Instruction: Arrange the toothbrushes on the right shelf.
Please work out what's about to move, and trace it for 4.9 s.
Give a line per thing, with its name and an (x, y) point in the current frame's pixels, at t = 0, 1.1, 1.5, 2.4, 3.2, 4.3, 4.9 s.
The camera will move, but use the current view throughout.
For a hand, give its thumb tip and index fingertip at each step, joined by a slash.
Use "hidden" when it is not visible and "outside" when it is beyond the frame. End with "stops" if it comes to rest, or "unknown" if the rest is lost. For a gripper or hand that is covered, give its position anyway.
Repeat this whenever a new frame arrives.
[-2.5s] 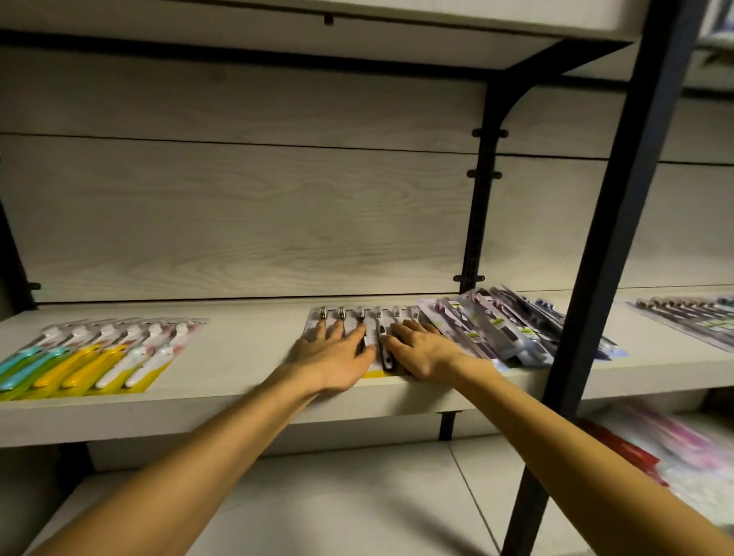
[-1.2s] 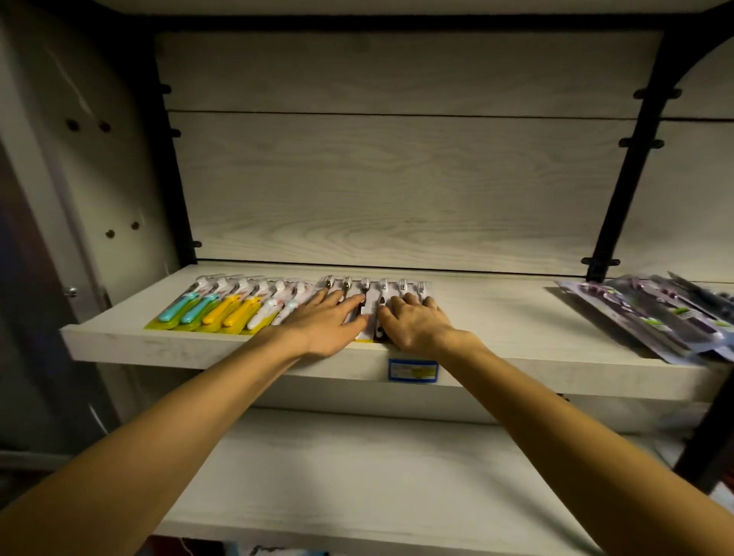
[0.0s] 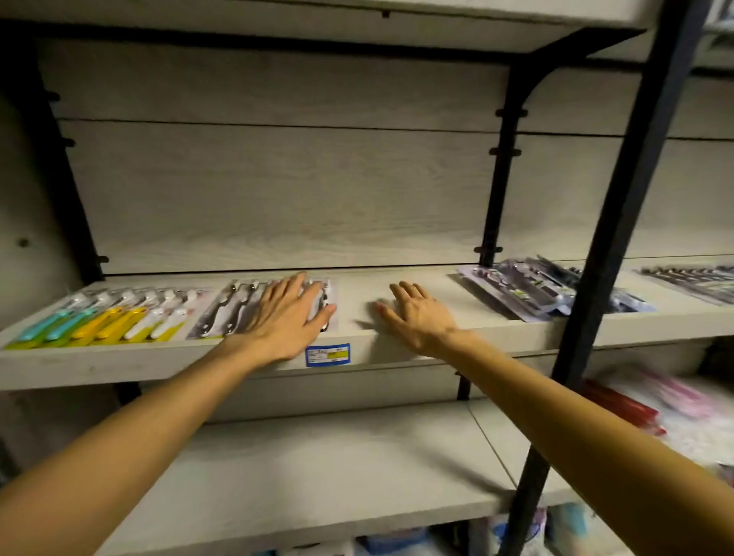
row of black-and-white toothbrush packs: (262, 307) (344, 269) stops
purple toothbrush pack: hidden hidden (448, 307) (401, 311) (396, 312) (388, 312) (382, 314)
purple toothbrush pack: hidden hidden hidden (424, 300) (420, 304) (413, 304) (407, 308)
purple toothbrush pack: hidden hidden hidden (465, 289) (482, 263) (430, 305) (426, 309)
left hand: (329, 305)/(319, 283) (469, 264)/(455, 276) (448, 273)/(439, 270) (410, 272)/(404, 262) (415, 274)/(405, 276) (415, 272)/(406, 276) (421, 278)/(413, 277)
right hand: (378, 303)/(393, 288) (472, 282)/(481, 285) (476, 254)/(484, 260) (428, 266)/(429, 268) (466, 239)/(467, 243) (422, 260)/(419, 257) (423, 271)/(431, 276)

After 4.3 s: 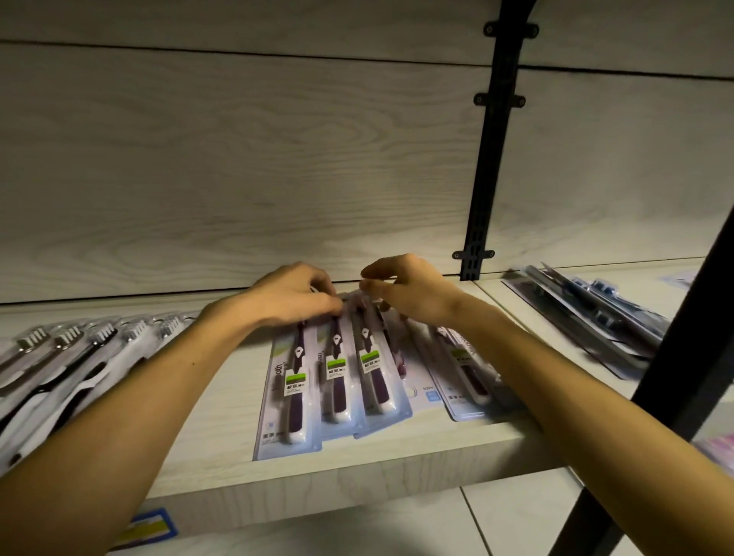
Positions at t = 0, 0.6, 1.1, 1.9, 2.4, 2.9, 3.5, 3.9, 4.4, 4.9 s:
purple toothbrush pack: (372, 362) (365, 368) (365, 369) (365, 369) (365, 369) (361, 378) (356, 369) stops
purple toothbrush pack: (401, 358) (392, 348) (391, 328) (331, 246) (374, 261) (418, 297) (407, 361) (400, 372) stops
purple toothbrush pack: (460, 359) (460, 359) (460, 359) (460, 359) (460, 359) (460, 359) (460, 359) (455, 349) (452, 354) (441, 364)
purple toothbrush pack: (495, 374) (495, 374) (495, 374) (495, 374) (495, 374) (495, 374) (495, 374) (495, 374) (495, 374) (494, 345)
left hand: (345, 307)/(339, 307) (361, 312)/(351, 307) (351, 294)/(352, 298) (289, 236)/(294, 234) (335, 278)/(352, 260) (364, 304)/(353, 306) (360, 312)/(350, 305) (383, 312)/(367, 299) (387, 306)/(376, 303) (393, 310)/(378, 297)
right hand: (362, 281)/(362, 274) (367, 298)/(383, 302) (369, 271)/(385, 281) (377, 243)/(387, 247) (418, 235)/(437, 258) (421, 241)/(423, 241) (385, 301)/(389, 297) (414, 285)/(412, 273) (408, 301)/(403, 290) (457, 280)/(450, 272)

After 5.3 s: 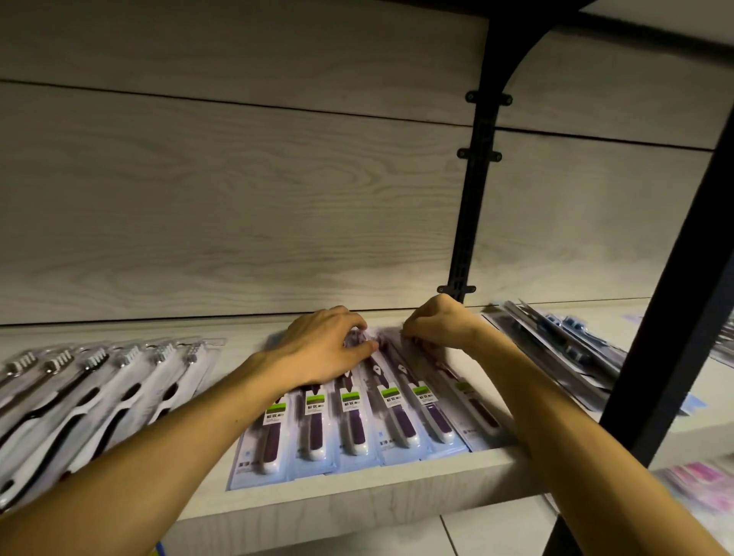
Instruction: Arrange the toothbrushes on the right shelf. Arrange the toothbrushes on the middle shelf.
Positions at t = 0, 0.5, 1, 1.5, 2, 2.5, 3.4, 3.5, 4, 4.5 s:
purple toothbrush pack: (273, 413) (273, 413) (273, 413) (280, 393) (287, 394) (322, 445) hidden hidden hidden hidden
purple toothbrush pack: (314, 404) (314, 404) (314, 404) (316, 392) (323, 390) (355, 438) hidden hidden hidden hidden
purple toothbrush pack: (351, 400) (351, 400) (351, 400) (346, 390) (355, 391) (389, 432) hidden hidden hidden hidden
purple toothbrush pack: (391, 397) (391, 397) (391, 397) (380, 393) (383, 392) (420, 427) hidden hidden hidden hidden
purple toothbrush pack: (423, 394) (423, 394) (423, 394) (407, 390) (409, 388) (450, 423) hidden hidden hidden hidden
purple toothbrush pack: (464, 389) (453, 380) (442, 391) (439, 393) (438, 389) (493, 427) hidden hidden hidden hidden
dark blue toothbrush pack: hidden hidden hidden hidden hidden outside (694, 369) (662, 364) (642, 362) (663, 360)
dark blue toothbrush pack: hidden hidden hidden hidden hidden outside (672, 370) (641, 365) (625, 364) (649, 351)
dark blue toothbrush pack: hidden hidden hidden hidden hidden hidden hidden hidden (617, 371) (622, 348)
left hand: (379, 340)/(366, 326) (391, 329)/(382, 330) (354, 275)/(359, 274) (374, 391)/(360, 355) (369, 388)/(359, 359) (475, 519)/(425, 426) (646, 328)/(617, 310) (618, 324)/(589, 307) (596, 328)/(570, 325) (602, 316)/(564, 317)
right hand: (405, 331)/(408, 337) (419, 330)/(409, 327) (402, 334)/(396, 327) (382, 374)/(380, 380) (382, 381)/(377, 373) (531, 540)/(500, 437) outside/(725, 316) (731, 333)/(701, 303) (625, 325)/(599, 308) (602, 323)/(592, 322)

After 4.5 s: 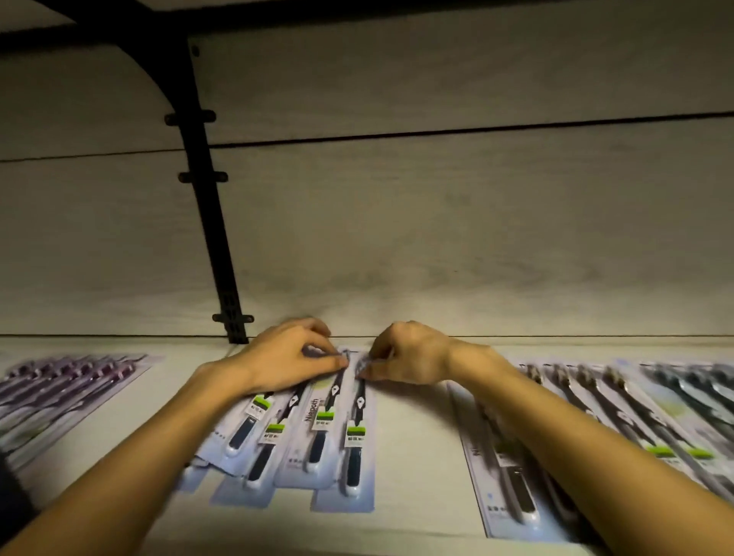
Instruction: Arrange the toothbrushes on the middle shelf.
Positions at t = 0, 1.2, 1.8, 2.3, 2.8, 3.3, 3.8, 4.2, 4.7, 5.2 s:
dark blue toothbrush pack: (354, 433) (386, 443) (388, 450) stops
dark blue toothbrush pack: (322, 420) (348, 442) (350, 451) stops
dark blue toothbrush pack: (273, 433) (303, 442) (319, 444) (313, 453) stops
dark blue toothbrush pack: (255, 409) (255, 409) (266, 431) (279, 446) (262, 461) stops
dark blue toothbrush pack: hidden hidden (224, 416) (224, 416) (243, 401) (296, 381) (301, 384) (312, 352) (304, 379) (286, 389)
left hand: (346, 363)/(339, 359) (339, 370)/(344, 355) (310, 366)/(326, 330) (327, 359)/(333, 328) (287, 353)/(289, 341) (297, 323)/(290, 309) (296, 323)/(292, 312) (319, 323)/(309, 319) (337, 359)/(329, 334) (312, 363)/(291, 348)
right hand: (360, 371)/(378, 367) (358, 361)/(363, 370) (340, 379)/(343, 347) (342, 370)/(348, 354) (344, 368)/(349, 353) (325, 355)/(335, 350) (273, 427)/(314, 379) (362, 350)/(357, 344) (361, 345)/(366, 316) (354, 366)/(360, 353)

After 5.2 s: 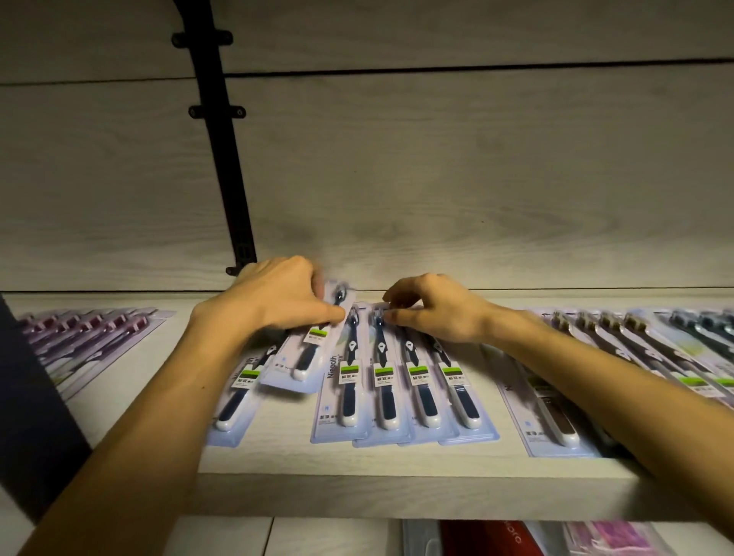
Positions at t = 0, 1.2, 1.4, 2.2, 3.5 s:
dark blue toothbrush pack: (454, 376) (454, 376) (454, 376) (459, 388) (441, 395)
dark blue toothbrush pack: (420, 375) (420, 375) (420, 375) (427, 389) (407, 399)
dark blue toothbrush pack: (384, 376) (384, 376) (384, 376) (389, 390) (366, 402)
dark blue toothbrush pack: (346, 375) (346, 375) (346, 375) (351, 400) (326, 422)
dark blue toothbrush pack: (314, 337) (323, 368) (323, 368) (325, 363) (309, 361)
dark blue toothbrush pack: (245, 379) (252, 374) (279, 371) (279, 392) (248, 414)
left hand: (344, 310)/(317, 296) (303, 315)/(308, 310) (319, 310)/(319, 306) (375, 349)/(365, 325) (355, 390)/(346, 340)
right hand: (385, 314)/(386, 303) (369, 329)/(368, 306) (369, 328)/(370, 305) (404, 357)/(414, 316) (362, 365)/(376, 374)

